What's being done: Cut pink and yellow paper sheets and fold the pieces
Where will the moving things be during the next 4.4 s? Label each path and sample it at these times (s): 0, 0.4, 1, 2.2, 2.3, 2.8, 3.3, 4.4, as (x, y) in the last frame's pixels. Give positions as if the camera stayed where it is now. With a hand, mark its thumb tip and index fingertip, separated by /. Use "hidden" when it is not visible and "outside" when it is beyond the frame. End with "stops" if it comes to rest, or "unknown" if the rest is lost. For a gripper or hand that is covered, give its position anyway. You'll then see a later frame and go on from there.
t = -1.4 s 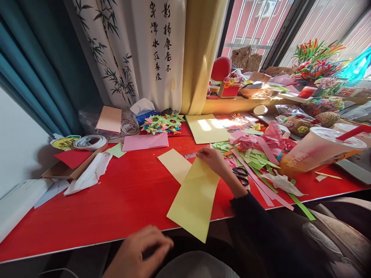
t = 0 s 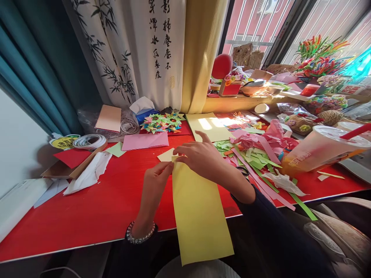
yellow paper sheet: (200, 210) (191, 205) (184, 202) (198, 190) (200, 188) (180, 212) (193, 193) (197, 196)
left hand: (174, 163)/(179, 163) (176, 165)/(179, 163) (181, 174)/(186, 178) (164, 227)/(172, 227) (159, 231)/(168, 231) (183, 164)/(184, 168) (180, 178)/(183, 180) (184, 195)/(188, 195)
right hand: (178, 157)/(176, 157) (174, 157)/(175, 163) (185, 152)/(184, 157) (208, 143)/(205, 147) (208, 145)/(206, 150) (178, 162)/(179, 163) (200, 146)/(200, 149) (203, 148)/(203, 151)

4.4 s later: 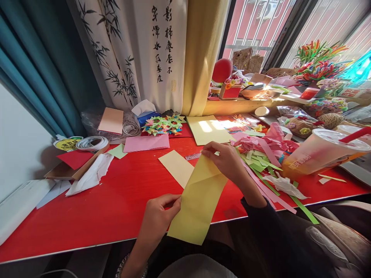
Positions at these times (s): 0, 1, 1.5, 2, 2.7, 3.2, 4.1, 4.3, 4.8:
yellow paper sheet: (198, 198) (189, 212) (190, 202) (196, 202) (199, 203) (195, 212) (190, 204) (190, 205) (196, 205)
left hand: (185, 197)/(188, 197) (187, 171)/(189, 173) (185, 182)/(188, 184) (175, 203)/(180, 207) (163, 226)/(165, 240) (160, 230)/(156, 254) (182, 194)/(186, 203) (179, 201)/(182, 212) (170, 215)/(176, 220)
right hand: (204, 150)/(204, 154) (186, 163)/(187, 167) (195, 154)/(195, 158) (205, 149)/(205, 153) (207, 152)/(209, 155) (199, 159)/(201, 163) (197, 157)/(198, 161) (200, 155)/(200, 159) (206, 152)/(207, 156)

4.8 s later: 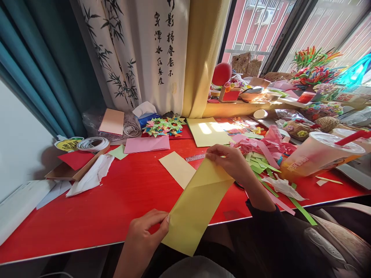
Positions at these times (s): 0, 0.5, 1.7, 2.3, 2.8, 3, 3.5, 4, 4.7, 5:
yellow paper sheet: (197, 205) (198, 205) (184, 196) (190, 211) (188, 208) (189, 181) (183, 195) (180, 194) stops
left hand: (171, 215)/(178, 221) (164, 224)/(172, 226) (171, 197)/(172, 201) (195, 210)/(178, 184) (155, 186)/(155, 184) (150, 182)/(154, 176) (144, 215)/(170, 210) (171, 234)/(188, 221) (167, 233)/(188, 222) (168, 231)/(188, 221)
right hand: (207, 154)/(208, 157) (208, 154)/(209, 157) (209, 174)/(202, 164) (186, 222)/(208, 240) (221, 180)/(222, 191) (235, 169)/(227, 164) (226, 192)/(212, 192) (193, 229)/(183, 213) (191, 221)/(181, 211) (191, 221)/(181, 212)

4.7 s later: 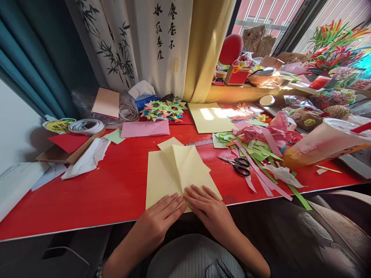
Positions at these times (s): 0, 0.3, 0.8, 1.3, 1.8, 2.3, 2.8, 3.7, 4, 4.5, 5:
yellow paper sheet: (180, 178) (181, 177) (179, 174) (179, 185) (187, 188) (184, 185) (185, 187) (203, 182) (195, 187) stops
left hand: (166, 215)/(187, 205) (166, 214)/(187, 205) (187, 209)/(186, 199) (170, 153)/(170, 151) (174, 151)/(173, 153) (177, 149)/(177, 150) (180, 151)/(177, 153) (181, 171)/(184, 160) (178, 166)/(177, 161) (179, 170)/(180, 156) (181, 170)/(180, 156)
right hand: (190, 205)/(180, 195) (190, 204)/(181, 196) (197, 201)/(190, 195) (176, 154)/(171, 147) (175, 151)/(174, 152) (179, 148)/(178, 151) (178, 150)/(177, 153) (190, 157)/(181, 147) (186, 161)/(182, 150) stops

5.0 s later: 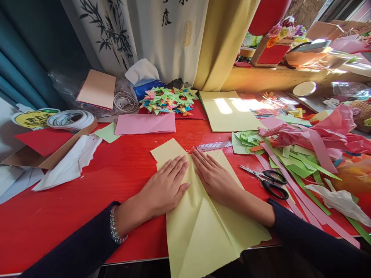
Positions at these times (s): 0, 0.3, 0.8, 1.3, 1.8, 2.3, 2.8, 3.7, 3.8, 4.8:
yellow paper sheet: (209, 210) (206, 207) (198, 195) (200, 198) (199, 196) (197, 195) (198, 196) (197, 193) (197, 193) (210, 201)
pale yellow paper strip: (167, 151) (168, 148) (168, 141) stops
left hand: (189, 185)/(189, 163) (188, 180)/(186, 160) (186, 178)/(184, 157) (187, 178)/(185, 157) (185, 175)/(183, 153) (189, 184)/(186, 163) (192, 193)/(186, 167) (195, 207)/(187, 180) (195, 207)/(187, 180) (176, 252)/(176, 208)
right hand: (197, 171)/(191, 154) (196, 168)/(191, 152) (193, 163)/(189, 149) (193, 163)/(190, 149) (200, 164)/(194, 147) (197, 176)/(193, 159) (204, 182)/(196, 162) (201, 193)/(195, 173) (201, 194)/(195, 173) (222, 204)/(209, 180)

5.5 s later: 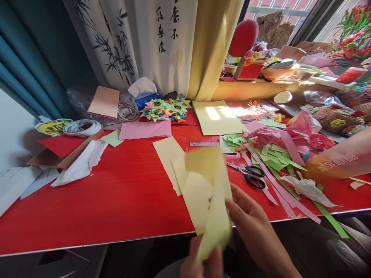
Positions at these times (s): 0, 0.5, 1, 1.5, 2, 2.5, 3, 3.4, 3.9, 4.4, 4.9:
yellow paper sheet: (213, 197) (210, 203) (202, 201) (208, 154) (210, 168) (179, 203) (188, 175) (190, 175) (192, 182) (193, 182) (189, 182)
yellow paper half sheet: (194, 193) (191, 212) (198, 201) (206, 156) (208, 169) (182, 205) hidden hidden hidden hidden hidden
right hand: (226, 198)/(216, 179) (215, 192)/(212, 172) (206, 191)/(203, 173) (235, 174)/(235, 158) (238, 186)/(234, 176) (193, 168)/(186, 165) (203, 151)/(196, 152) (207, 148)/(201, 148) (214, 145)/(208, 151) (215, 145)/(209, 151) (217, 146)/(215, 140)

